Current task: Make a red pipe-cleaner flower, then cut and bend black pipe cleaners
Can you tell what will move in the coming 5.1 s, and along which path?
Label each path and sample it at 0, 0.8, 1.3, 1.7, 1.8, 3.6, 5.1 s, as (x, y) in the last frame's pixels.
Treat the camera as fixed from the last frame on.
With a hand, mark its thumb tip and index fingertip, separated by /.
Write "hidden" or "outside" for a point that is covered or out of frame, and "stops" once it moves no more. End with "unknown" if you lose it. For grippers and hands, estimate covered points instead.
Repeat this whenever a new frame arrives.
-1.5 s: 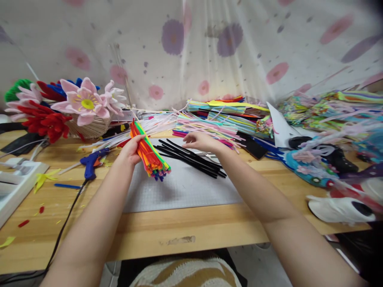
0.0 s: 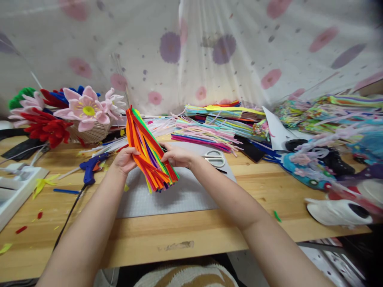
orange, red and green pipe-cleaner bundle: (148, 151) (134, 145) (145, 140) (145, 138) (145, 138) (138, 142) (138, 142)
left hand: (141, 153)/(147, 141) (144, 145)/(144, 136) (153, 138)/(155, 129) (155, 137)/(155, 126) (157, 136)/(157, 124) (175, 147)/(178, 146) (159, 162)/(162, 155)
right hand: (162, 163)/(153, 145) (219, 126)/(217, 125) (205, 113)/(205, 113) (177, 128)/(178, 129) (172, 144)/(175, 144) unknown

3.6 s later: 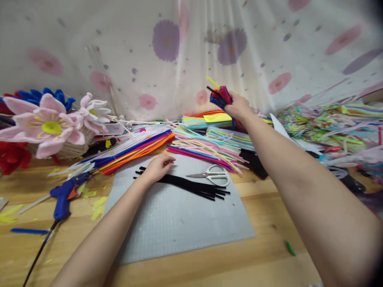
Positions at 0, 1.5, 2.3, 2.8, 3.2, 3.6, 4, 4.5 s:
blue, pink, yellow and red pipe-cleaner bundle: hidden (157, 199) (149, 200) (142, 201) (142, 199) (141, 198) (142, 199) (130, 202)
small bunch of black pipe cleaners: hidden hidden hidden (157, 189) (157, 188) (155, 186) (159, 185) (167, 179)
left hand: (172, 163)/(175, 161) (152, 190)/(156, 180) (153, 175)/(153, 175) (144, 185)/(146, 180) (148, 185)/(148, 177) (147, 184)/(146, 173) (152, 183)/(146, 172) (144, 186)/(140, 177)

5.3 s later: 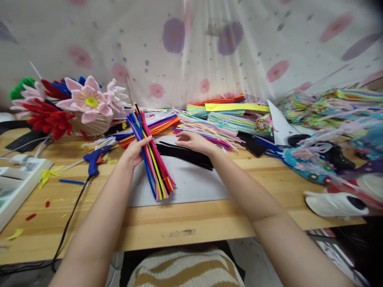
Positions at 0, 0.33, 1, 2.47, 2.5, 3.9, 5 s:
blue, pink, yellow and red pipe-cleaner bundle: (150, 155) (155, 158) (153, 159) (148, 162) (147, 162) (163, 149) (165, 152)
left hand: (154, 138)/(154, 139) (156, 149)/(157, 143) (151, 153)/(159, 141) (159, 152)/(156, 144) (159, 153)/(155, 145) (160, 150)/(160, 141) (158, 153)/(161, 144)
right hand: (174, 145)/(174, 139) (163, 154)/(166, 145) (158, 156)/(162, 156) (168, 136)/(167, 136) (170, 134)/(169, 135) (168, 152)/(163, 144) (173, 150)/(168, 143)

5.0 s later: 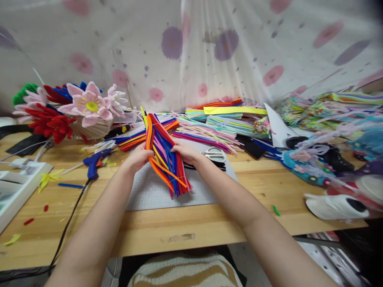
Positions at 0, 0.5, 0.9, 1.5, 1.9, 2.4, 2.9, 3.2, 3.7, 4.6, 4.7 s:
blue, pink, yellow and red pipe-cleaner bundle: (165, 155) (162, 153) (162, 154) (160, 156) (133, 121) (141, 135) (138, 134) (138, 130) (141, 129) (136, 136) (136, 136)
orange, pink and blue pipe-cleaner bundle: (217, 104) (217, 104) (217, 104) (217, 104) (217, 104) (217, 104) (217, 104) (217, 104) (214, 105) (199, 105) (190, 120)
left hand: (157, 156)/(160, 147) (161, 154)/(162, 148) (158, 155)/(160, 148) (166, 146)/(165, 143) (147, 122)/(141, 112) (160, 138)/(152, 119) (149, 134)/(149, 122) (149, 128)/(147, 117) (150, 128)/(147, 116) (176, 121)/(171, 117) (179, 119)/(182, 124)
right hand: (172, 152)/(167, 146) (168, 152)/(162, 148) (172, 152)/(164, 146) (158, 152)/(154, 148) (170, 141)/(169, 138) (220, 123)/(217, 122) (203, 120)/(206, 115) (208, 112)/(209, 116) (212, 113)/(214, 100) (191, 103)/(189, 98) (180, 111)/(178, 112)

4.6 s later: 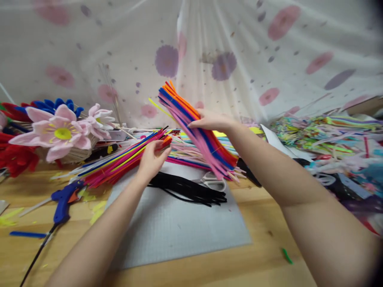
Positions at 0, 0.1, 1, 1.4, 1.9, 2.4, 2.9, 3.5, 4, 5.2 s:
orange, pink and blue pipe-cleaner bundle: (197, 132) (187, 149) (168, 187) (159, 188) (160, 189) (161, 188) (159, 187) (148, 182) (152, 191) (155, 187)
black pipe cleaner: hidden hidden hidden hidden hidden hidden (163, 178) (196, 184) hidden hidden
left hand: (170, 148)/(165, 141) (174, 148)/(178, 149) (163, 177)/(165, 173) (166, 180)/(168, 174) (154, 190)/(163, 180) (157, 190)/(164, 178) (160, 189)/(163, 175) (152, 179)/(151, 171) (153, 180)/(154, 175) (156, 180)/(156, 174)
right hand: (188, 127)/(185, 121) (176, 138)/(173, 137) (171, 177)/(168, 170) (163, 169)/(160, 170) (170, 177)/(172, 166) (170, 179)/(161, 178) (164, 174)/(165, 177) (192, 183)/(193, 184) (162, 178)/(158, 176) (161, 184)/(164, 181)

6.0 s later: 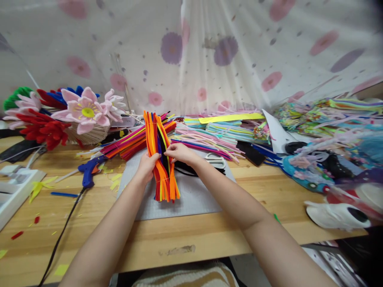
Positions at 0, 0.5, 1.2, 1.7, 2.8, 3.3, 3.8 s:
orange, pink and blue pipe-cleaner bundle: (162, 156) (153, 158) (141, 157) (151, 153) (146, 152) (143, 149) (153, 150)
few black pipe cleaners: (164, 155) (160, 155) (186, 157) hidden hidden hidden hidden
black pipe cleaner: hidden hidden hidden hidden (181, 152) (202, 151) hidden
left hand: (164, 154)/(162, 149) (156, 159)/(155, 151) (145, 157)/(143, 148) (157, 155)/(153, 144) (150, 154)/(148, 146) (146, 152)/(144, 143) (149, 143)/(158, 141)
right hand: (164, 154)/(167, 155) (159, 155)/(159, 154) (181, 159)/(183, 158) (167, 150)/(163, 148) (180, 152)/(180, 150) (206, 159)/(208, 155) (153, 150)/(152, 145)

